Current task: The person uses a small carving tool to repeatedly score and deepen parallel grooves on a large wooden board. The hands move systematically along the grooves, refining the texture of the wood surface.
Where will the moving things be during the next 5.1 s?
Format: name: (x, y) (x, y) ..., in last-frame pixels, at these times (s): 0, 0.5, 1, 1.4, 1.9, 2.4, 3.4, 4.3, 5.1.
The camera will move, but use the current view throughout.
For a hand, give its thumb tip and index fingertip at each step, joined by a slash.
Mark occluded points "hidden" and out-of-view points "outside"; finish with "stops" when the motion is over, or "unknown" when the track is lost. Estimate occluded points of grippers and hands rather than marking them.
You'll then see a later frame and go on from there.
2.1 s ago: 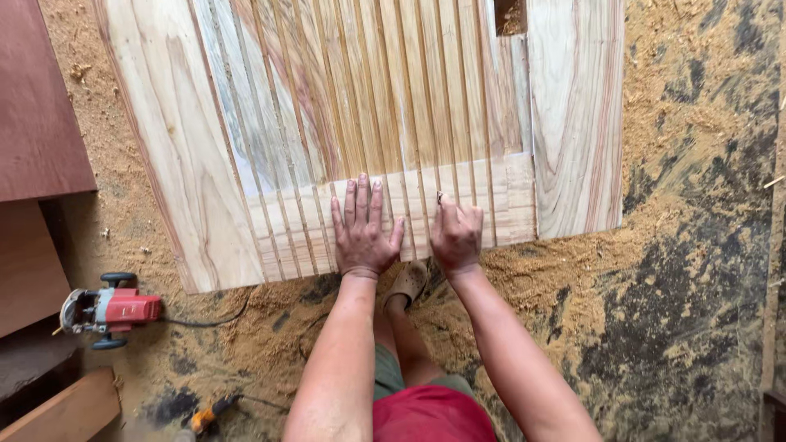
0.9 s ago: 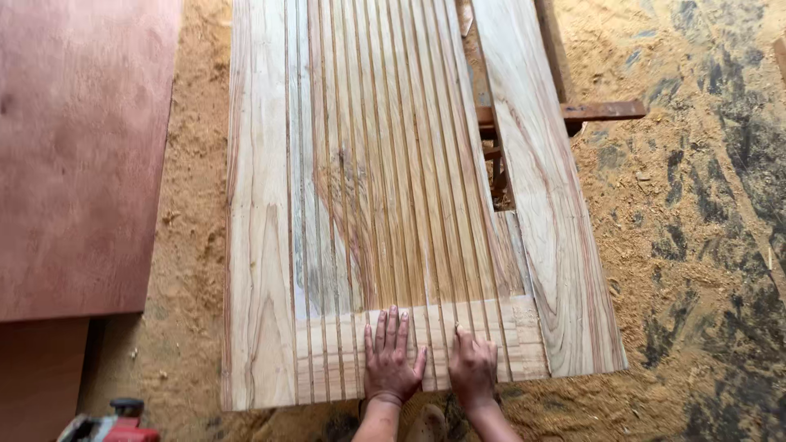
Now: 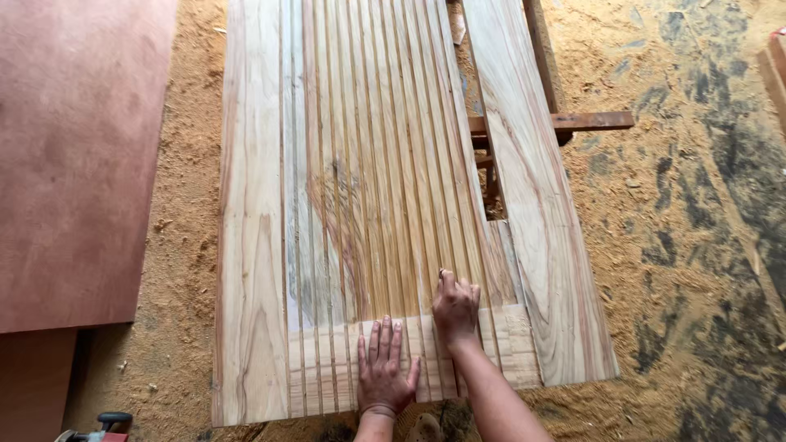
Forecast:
small dark carving tool: (441, 275) (437, 317) (433, 296) (434, 290) (430, 249) hidden hidden (444, 310) (446, 345)
left hand: (416, 358)/(395, 324) (402, 340)/(383, 307) (439, 304)/(429, 298) (438, 292)/(431, 291) (433, 257)/(431, 257) (430, 233)/(429, 234) (419, 177)/(417, 176) (441, 307)/(442, 311) (444, 336)/(443, 340)
right hand: (442, 283)/(442, 279) (471, 275)/(486, 264) (464, 287)/(468, 248) (464, 281)/(467, 240) stops

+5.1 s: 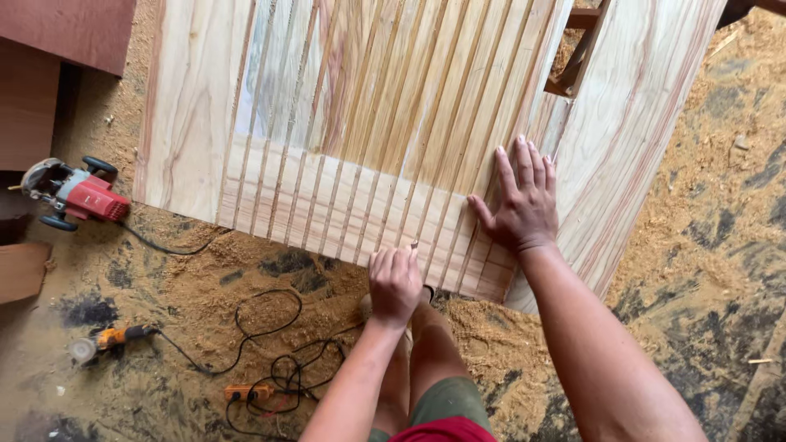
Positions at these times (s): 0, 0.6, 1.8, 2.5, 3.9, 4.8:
small dark carving tool: (414, 248) (428, 201) hidden hidden hidden hidden
left hand: (415, 239)/(412, 242) (428, 201)/(425, 203) (422, 199)/(423, 198) (421, 235)/(425, 235) (435, 179)/(433, 177) (396, 223)/(404, 224)

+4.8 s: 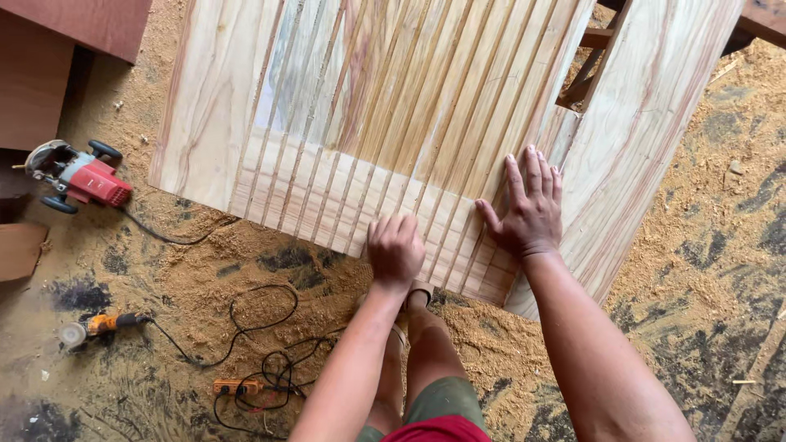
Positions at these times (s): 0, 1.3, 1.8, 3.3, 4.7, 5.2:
left hand: (403, 222)/(412, 223) (426, 175)/(433, 161) (436, 155)/(437, 151) (464, 49)/(463, 46) (445, 114)/(454, 99) (465, 52)/(471, 30)

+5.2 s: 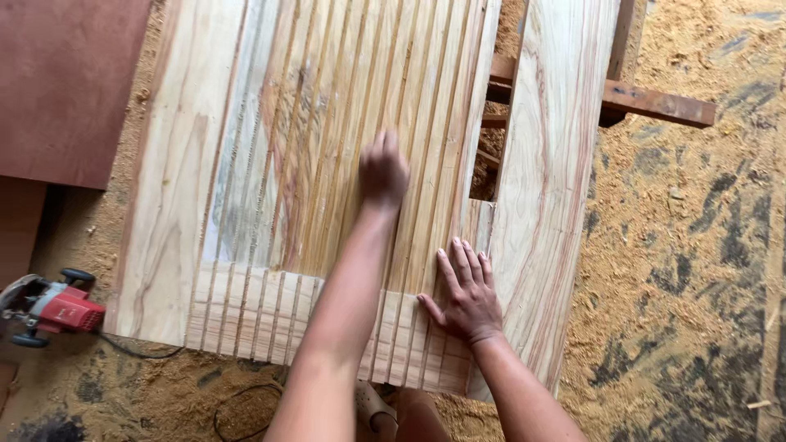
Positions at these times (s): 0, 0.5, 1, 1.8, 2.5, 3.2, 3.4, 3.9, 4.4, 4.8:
small dark carving tool: hidden hidden hidden (375, 219) (385, 155) (382, 178) (382, 177) (392, 121) (390, 125) (400, 84)
left hand: (390, 154)/(392, 136) (391, 137)/(394, 127) (388, 146)/(386, 134) unknown
right hand: (421, 295)/(443, 250) (420, 300)/(443, 254) (419, 303)/(443, 258) (387, 221)/(409, 204) (383, 170)/(388, 159) (381, 179)/(386, 178) (379, 185)/(388, 178) (393, 134)/(394, 129) (394, 121)/(395, 117) (402, 98)/(403, 97)

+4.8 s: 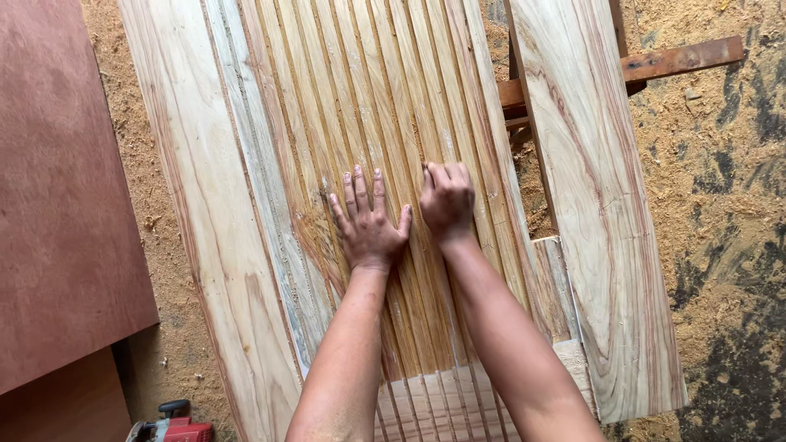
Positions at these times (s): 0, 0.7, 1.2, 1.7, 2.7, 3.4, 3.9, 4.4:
small dark carving tool: (425, 169) (443, 234) (438, 216) (432, 191) (452, 282) (471, 388) (482, 387) (479, 374)
left hand: (408, 204)/(374, 169) (408, 202)/(375, 166) (408, 202)/(374, 166) (408, 204)/(376, 167) (410, 213)/(378, 177) (410, 216)/(377, 181) (431, 273)/(397, 239) (443, 313)/(413, 278)
right hand: (432, 183)/(433, 180) (440, 218)/(439, 212) (441, 213)/(440, 208) (439, 208)/(438, 204) (453, 277)/(452, 271) (468, 381)/(469, 378) (482, 396)/(485, 396) (484, 404)/(485, 398)

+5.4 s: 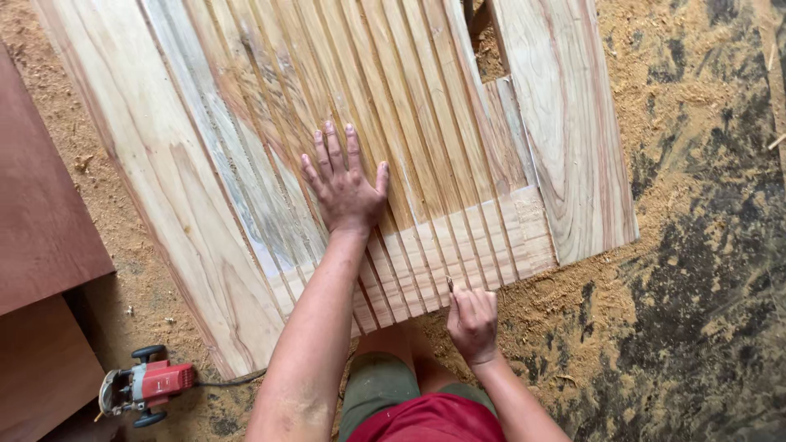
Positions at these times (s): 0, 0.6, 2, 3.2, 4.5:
small dark carving tool: (451, 289) (429, 223) (451, 304) (428, 232) (437, 252)
left hand: (382, 161)/(344, 124) (382, 159)/(344, 123) (384, 191)/(343, 157) (393, 218)/(356, 186) (393, 215)/(356, 183)
right hand: (445, 270)/(446, 268) (430, 224)/(431, 227) (446, 291)/(448, 290) (433, 259)/(434, 264) (439, 258)/(439, 263)

